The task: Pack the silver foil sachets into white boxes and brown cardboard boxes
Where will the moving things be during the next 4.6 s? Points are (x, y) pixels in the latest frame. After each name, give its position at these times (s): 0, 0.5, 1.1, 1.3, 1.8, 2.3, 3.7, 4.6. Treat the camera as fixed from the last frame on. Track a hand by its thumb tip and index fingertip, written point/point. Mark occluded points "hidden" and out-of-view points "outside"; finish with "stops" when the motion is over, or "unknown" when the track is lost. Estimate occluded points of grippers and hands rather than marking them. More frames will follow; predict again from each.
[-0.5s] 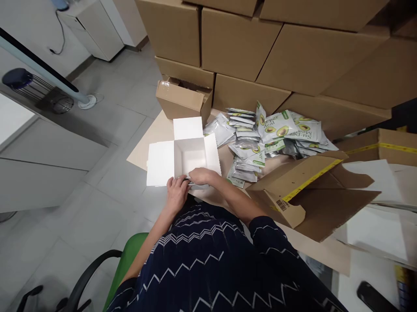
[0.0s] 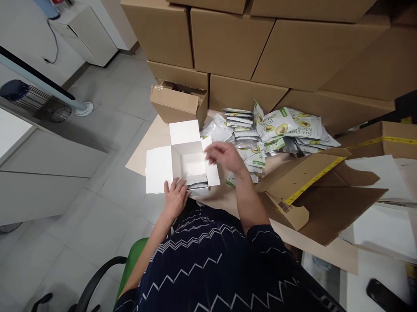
silver foil sachet: (210, 133) (215, 145) (221, 161) (223, 157) (184, 165) (187, 173) (198, 181) (195, 177)
left hand: (189, 191)/(189, 188) (188, 191)/(189, 189) (188, 192)/(190, 188) (189, 192)/(190, 188) (190, 192)/(191, 188) (190, 192)/(191, 188) (198, 196)/(193, 180) (195, 192)/(194, 187)

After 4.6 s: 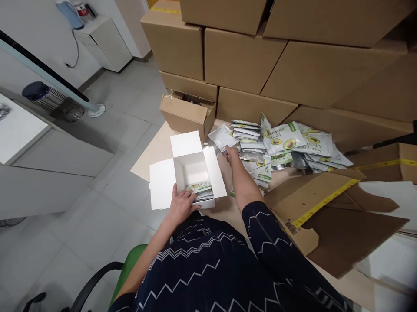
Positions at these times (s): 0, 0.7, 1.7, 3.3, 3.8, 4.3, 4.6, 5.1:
silver foil sachet: (223, 138) (243, 140) (196, 190) (203, 191) stops
silver foil sachet: hidden hidden (212, 158) (212, 158) (210, 149) (220, 154) (230, 161) (234, 146)
left hand: (198, 203)/(197, 197) (199, 204)/(197, 199) (200, 209)/(198, 200) (190, 194)/(196, 193) stops
right hand: (225, 146)/(224, 148) (250, 157)/(252, 149) (188, 191)/(195, 188) (209, 136)/(205, 137) (207, 159)/(206, 148) (223, 161)/(221, 155) (237, 161)/(236, 158) (238, 157)/(238, 147)

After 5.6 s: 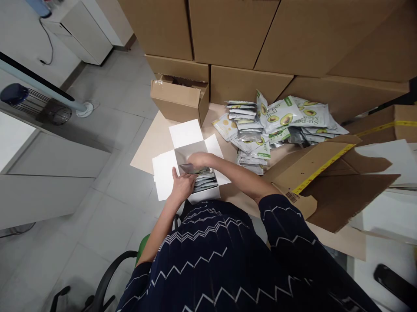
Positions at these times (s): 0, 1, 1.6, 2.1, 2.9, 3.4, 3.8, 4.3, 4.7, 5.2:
silver foil sachet: (190, 168) (201, 173) (204, 173) (204, 173) (204, 173) (204, 173) (204, 173) hidden hidden hidden
silver foil sachet: (248, 143) (248, 143) (248, 141) (237, 143) (226, 148) (225, 151) (208, 133) (191, 165) (195, 167) (201, 167)
left hand: (195, 178)/(197, 178) (193, 176)/(192, 163) (193, 177)/(198, 174) stops
right hand: (196, 169)/(195, 169) (196, 178)/(195, 178) (240, 145)/(240, 142) (233, 151)/(229, 149) (224, 154)/(227, 142) (226, 156)/(224, 154) (221, 139)/(218, 131) (196, 163)/(193, 167) (196, 167)/(191, 168) (207, 135)/(202, 138)

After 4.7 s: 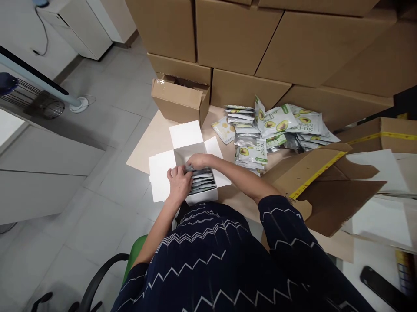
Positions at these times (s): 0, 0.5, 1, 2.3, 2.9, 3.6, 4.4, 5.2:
silver foil sachet: (251, 150) (251, 150) (254, 149) (221, 153) (223, 149) (234, 126) (189, 166) (200, 167)
right hand: (195, 168)/(190, 169) (207, 137)/(203, 139) (240, 142)/(244, 139) (217, 154)/(219, 157) (221, 151)/(220, 149) (248, 132)/(249, 121) (194, 166)/(190, 163) (214, 140)/(210, 146)

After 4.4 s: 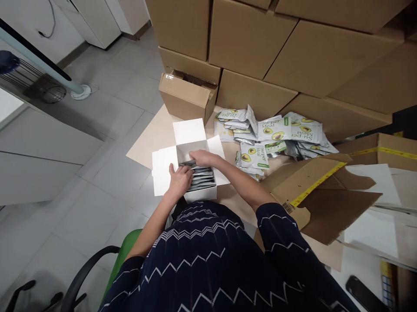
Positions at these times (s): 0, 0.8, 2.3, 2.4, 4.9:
silver foil sachet: (191, 163) (201, 165) (201, 165) (201, 165) hidden
silver foil sachet: (253, 155) (253, 155) (241, 135) (237, 135) hidden
right hand: (196, 163)/(192, 161) (218, 139)/(213, 144) (248, 140)/(247, 132) (242, 140)/(241, 133) unknown

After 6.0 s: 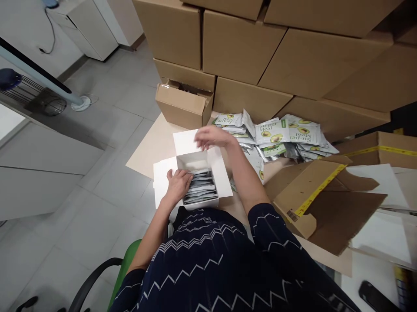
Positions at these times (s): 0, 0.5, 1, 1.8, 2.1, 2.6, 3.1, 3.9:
silver foil sachet: (219, 136) (219, 135) (217, 140) (227, 140) (233, 140) (192, 161) (192, 168) (199, 168)
right hand: (194, 139)/(195, 143) (213, 143)/(222, 135) (222, 148)/(220, 144) unknown

